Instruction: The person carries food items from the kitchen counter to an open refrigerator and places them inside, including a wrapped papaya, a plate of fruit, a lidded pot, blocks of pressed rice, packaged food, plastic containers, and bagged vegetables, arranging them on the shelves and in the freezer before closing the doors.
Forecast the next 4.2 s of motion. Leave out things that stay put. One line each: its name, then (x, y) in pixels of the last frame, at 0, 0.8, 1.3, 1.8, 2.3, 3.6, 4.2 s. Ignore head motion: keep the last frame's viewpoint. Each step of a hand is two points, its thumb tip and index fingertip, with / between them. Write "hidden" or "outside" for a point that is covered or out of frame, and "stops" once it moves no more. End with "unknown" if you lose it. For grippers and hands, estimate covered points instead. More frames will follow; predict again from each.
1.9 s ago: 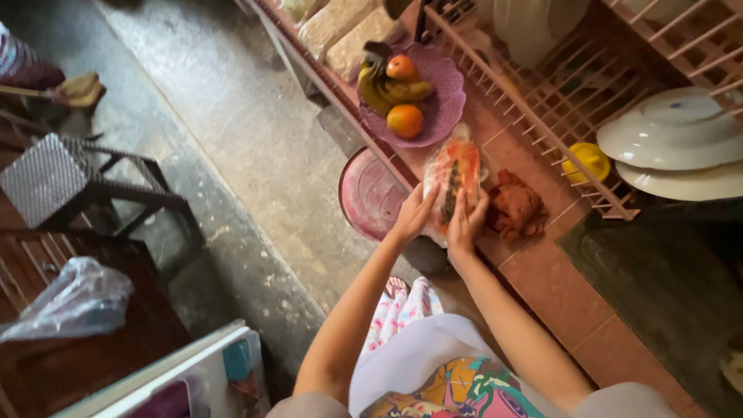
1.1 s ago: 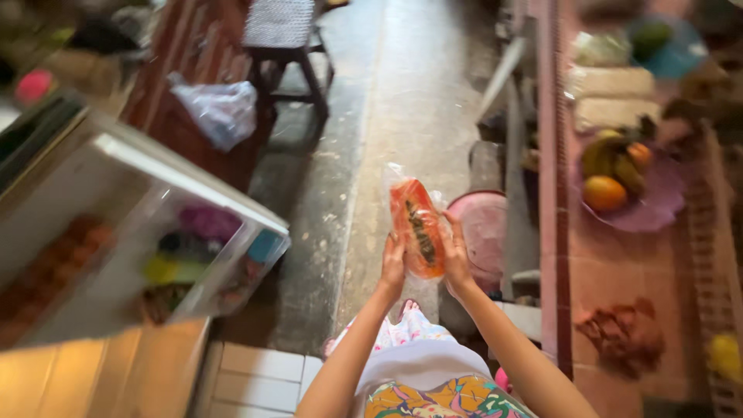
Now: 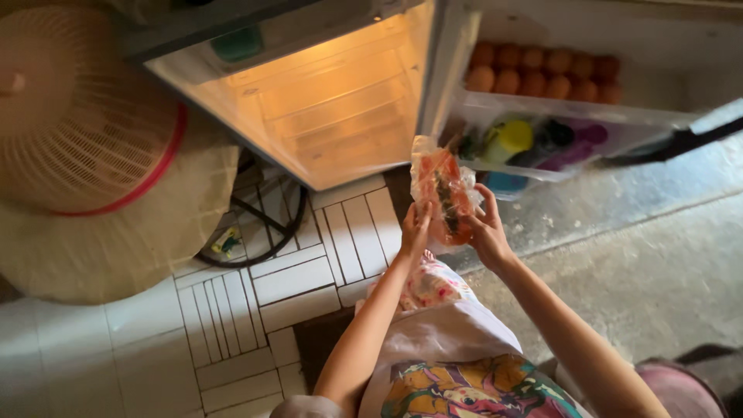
plastic-wrapped papaya half: (445, 197) (386, 105) (388, 95) (388, 80) (384, 70) (391, 125) (391, 125)
clear plastic fridge shelf: (331, 84) (331, 84) (320, 79) (329, 94) (328, 144) stops
left hand: (428, 205)/(431, 201) (339, 117)/(347, 123) (319, 94)/(318, 97) (339, 122)/(339, 121) (376, 106)/(373, 103) (394, 166)/(399, 170) (594, 303)/(592, 303)
right hand: (464, 217)/(475, 187) (401, 125)/(409, 107) (405, 118)/(413, 101) (407, 103)/(413, 90) (399, 81)/(404, 68) (524, 201)/(527, 195) (717, 381)/(721, 365)

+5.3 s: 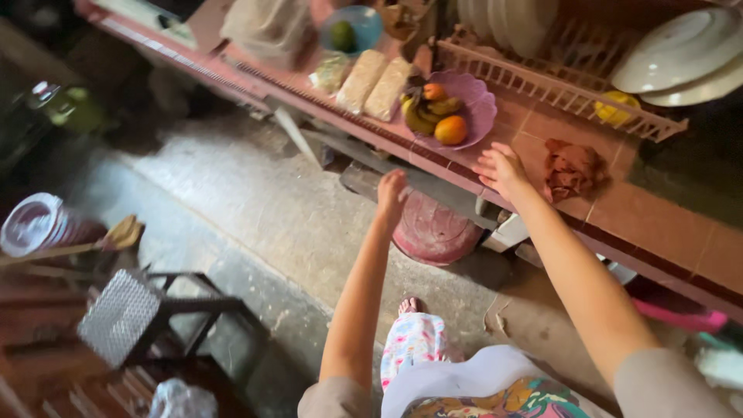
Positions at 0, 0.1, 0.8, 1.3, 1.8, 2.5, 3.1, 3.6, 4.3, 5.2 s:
purple plate of bananas and oranges: (448, 110) (448, 110) (437, 124) (406, 167) (360, 344) outside outside outside outside outside
left hand: (397, 174)/(399, 169) (395, 155)/(395, 149) (390, 121)/(399, 122) (353, 188)/(354, 186) (346, 414)/(330, 407) outside outside outside outside outside
right hand: (489, 153)/(491, 144) (479, 147)/(486, 139) (477, 153)/(490, 133) (454, 171)/(448, 146) (397, 299)/(370, 277) outside outside outside outside outside

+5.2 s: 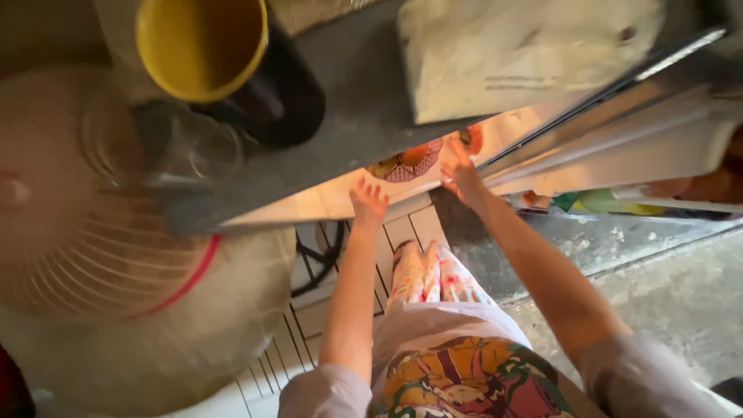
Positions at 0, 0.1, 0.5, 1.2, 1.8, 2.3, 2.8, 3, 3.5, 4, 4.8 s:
left hand: (357, 178)/(362, 175) (366, 192)/(373, 189) (487, 269)/(496, 270) outside outside outside outside outside outside outside outside
right hand: (449, 157)/(449, 142) (464, 171)/(462, 160) (620, 306)/(607, 292) outside outside outside outside outside outside outside outside

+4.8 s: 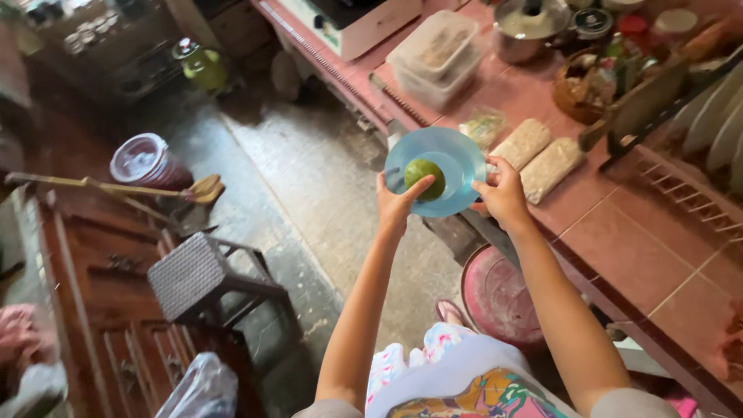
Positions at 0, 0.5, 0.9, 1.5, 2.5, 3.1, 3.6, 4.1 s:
blue plate with a green avocado: (435, 172) (388, 267) outside outside outside outside outside outside
left hand: (429, 179)/(400, 164) (379, 289)/(344, 269) outside outside outside outside outside outside
right hand: (473, 184)/(480, 160) (424, 257)/(419, 227) (430, 414)/(409, 383) outside outside outside outside outside

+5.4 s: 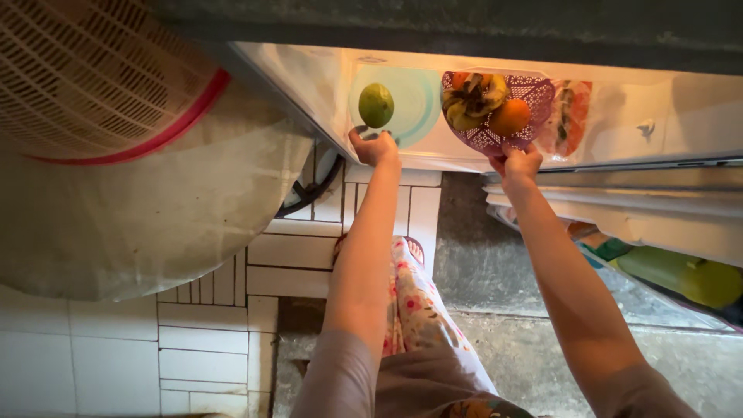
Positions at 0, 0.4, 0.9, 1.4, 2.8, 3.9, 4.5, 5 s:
purple plate of bananas and oranges: (497, 110) (497, 109) (491, 102) (591, 17) stops
blue plate with a green avocado: (394, 104) (389, 98) (397, 23) stops
clear plastic fridge shelf: (467, 118) (467, 118) (467, 118) (467, 96) (610, 54) stops
clear plastic fridge shelf: (424, 105) (424, 105) (424, 105) (424, 105) (424, 105) (424, 105) (424, 105) (485, 61)
left hand: (385, 132)/(365, 127) (378, 127)/(359, 119) (387, 142)/(366, 137) (385, 138)/(372, 137) (385, 95)/(383, 98) (490, 281)/(503, 282) (435, 165)/(439, 165) (424, 82)/(420, 83)
right hand: (504, 141)/(509, 137) (513, 142)/(520, 132) (502, 140)/(503, 132) (528, 139)/(526, 141) (498, 105)/(493, 105) (628, 333)/(607, 312) (541, 162)/(528, 161) (531, 50)/(527, 53)

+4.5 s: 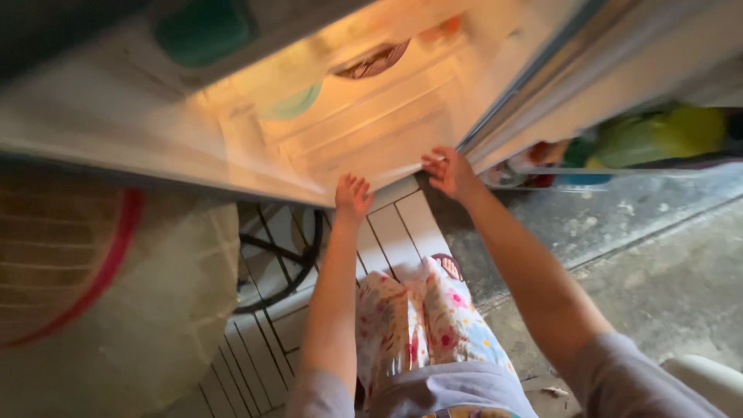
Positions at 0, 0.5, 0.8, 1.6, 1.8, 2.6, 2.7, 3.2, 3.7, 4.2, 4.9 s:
clear plastic fridge shelf: (367, 110) (370, 68) (369, 73) (364, 96) (462, 217) (462, 217) (462, 217) hidden hidden hidden hidden
left hand: (347, 171)/(357, 171) (326, 99)/(325, 102) (327, 114)/(328, 114) (329, 151)/(338, 160) (337, 180)/(351, 186) (509, 301)/(526, 306) (553, 321)/(569, 327) outside outside outside outside
right hand: (442, 147)/(433, 149) (410, 51)/(411, 54) (412, 67)/(412, 68) (422, 116)/(421, 119) (431, 157)/(426, 158) outside/(672, 387) outside outside outside outside outside

